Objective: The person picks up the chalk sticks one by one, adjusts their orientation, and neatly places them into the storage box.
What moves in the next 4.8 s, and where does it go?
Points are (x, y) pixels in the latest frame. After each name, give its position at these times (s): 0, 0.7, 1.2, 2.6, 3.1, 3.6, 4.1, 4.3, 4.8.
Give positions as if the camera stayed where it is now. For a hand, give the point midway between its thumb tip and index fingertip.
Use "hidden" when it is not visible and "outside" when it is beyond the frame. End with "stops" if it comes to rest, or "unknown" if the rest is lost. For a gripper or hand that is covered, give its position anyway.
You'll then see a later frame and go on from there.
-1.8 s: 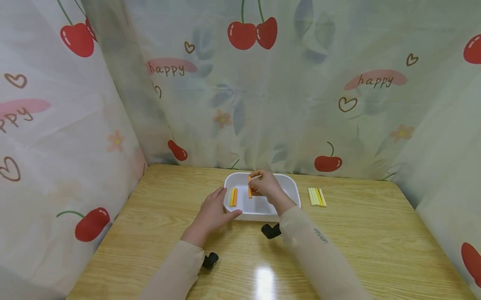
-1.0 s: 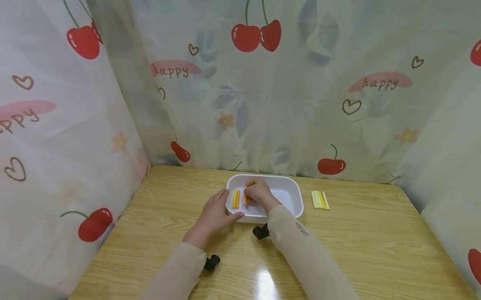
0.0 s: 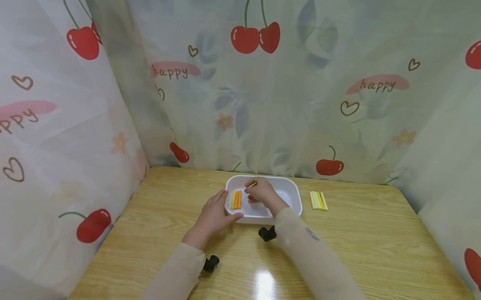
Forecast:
cream chalk stick: (325, 201) (325, 201) (325, 201) (325, 201) (325, 201) (325, 201) (327, 202) (329, 205) (332, 208)
right hand: (245, 187) (253, 189) (270, 188) (320, 189) (321, 190) (320, 193) (320, 194) (322, 196) (324, 200)

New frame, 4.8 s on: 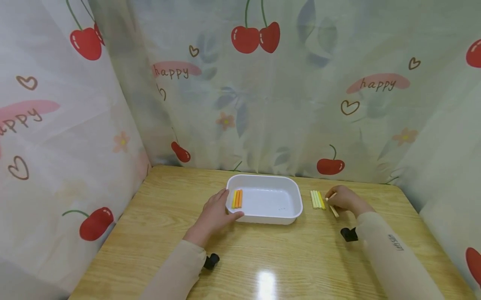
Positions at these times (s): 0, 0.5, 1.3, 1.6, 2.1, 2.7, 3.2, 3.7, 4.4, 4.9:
cream chalk stick: (332, 208) (326, 198) (304, 186) (291, 185) (272, 184) (259, 187) (252, 192) (247, 198) (243, 198) (243, 198)
right hand: (324, 200) (318, 190) (298, 177) (286, 176) (270, 175) (258, 178) (251, 186) (247, 190) (248, 189) (251, 189)

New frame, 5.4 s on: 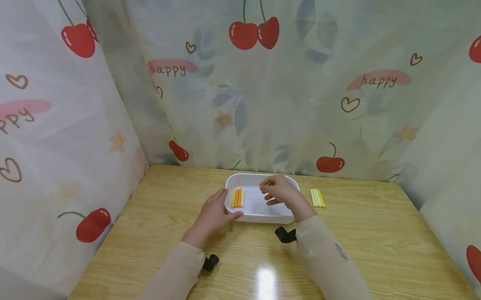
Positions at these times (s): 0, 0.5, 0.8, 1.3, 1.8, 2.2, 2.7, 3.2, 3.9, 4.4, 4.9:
right hand: (259, 186) (275, 184) (288, 184) (310, 184) (320, 182) (319, 183) (317, 188) (317, 191) (320, 194) (321, 191) (318, 185)

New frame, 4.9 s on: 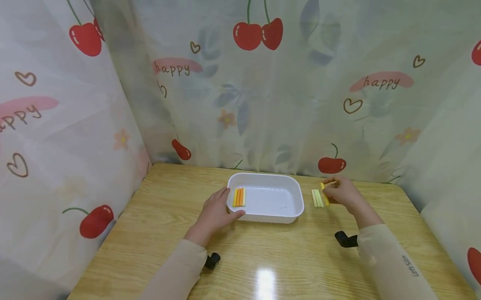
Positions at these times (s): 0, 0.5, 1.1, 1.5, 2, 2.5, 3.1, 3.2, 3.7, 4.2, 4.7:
bright yellow chalk stick: (325, 194) (316, 188) (293, 185) (279, 184) (262, 186) (254, 192) (250, 197) stops
right hand: (319, 185) (310, 179) (290, 176) (277, 176) (261, 178) (254, 185) (251, 189) (251, 189) (253, 188) (259, 188) (270, 187)

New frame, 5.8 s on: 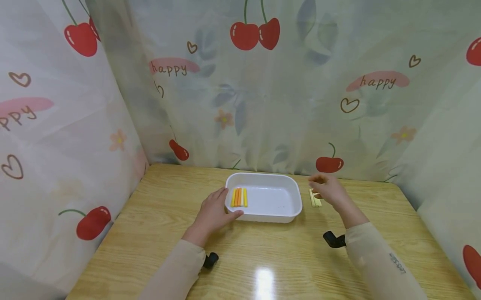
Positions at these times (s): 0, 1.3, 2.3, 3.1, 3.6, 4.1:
pale yellow chalk stick: (319, 202) (318, 198) (321, 199) (318, 199) (309, 195) (295, 191)
right hand: (306, 180) (314, 188) (316, 192) (313, 190) (304, 187) (292, 182)

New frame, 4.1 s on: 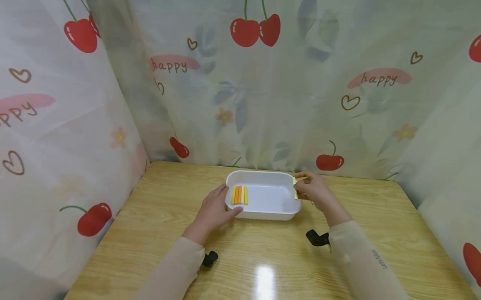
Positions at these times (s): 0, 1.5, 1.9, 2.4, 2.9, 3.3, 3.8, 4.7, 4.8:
pale yellow chalk stick: (295, 188) (255, 189) (252, 194) (248, 195) stops
right hand: (292, 180) (255, 182) (252, 187) (251, 187) (255, 185) (262, 183) (277, 182) (308, 181) (310, 181)

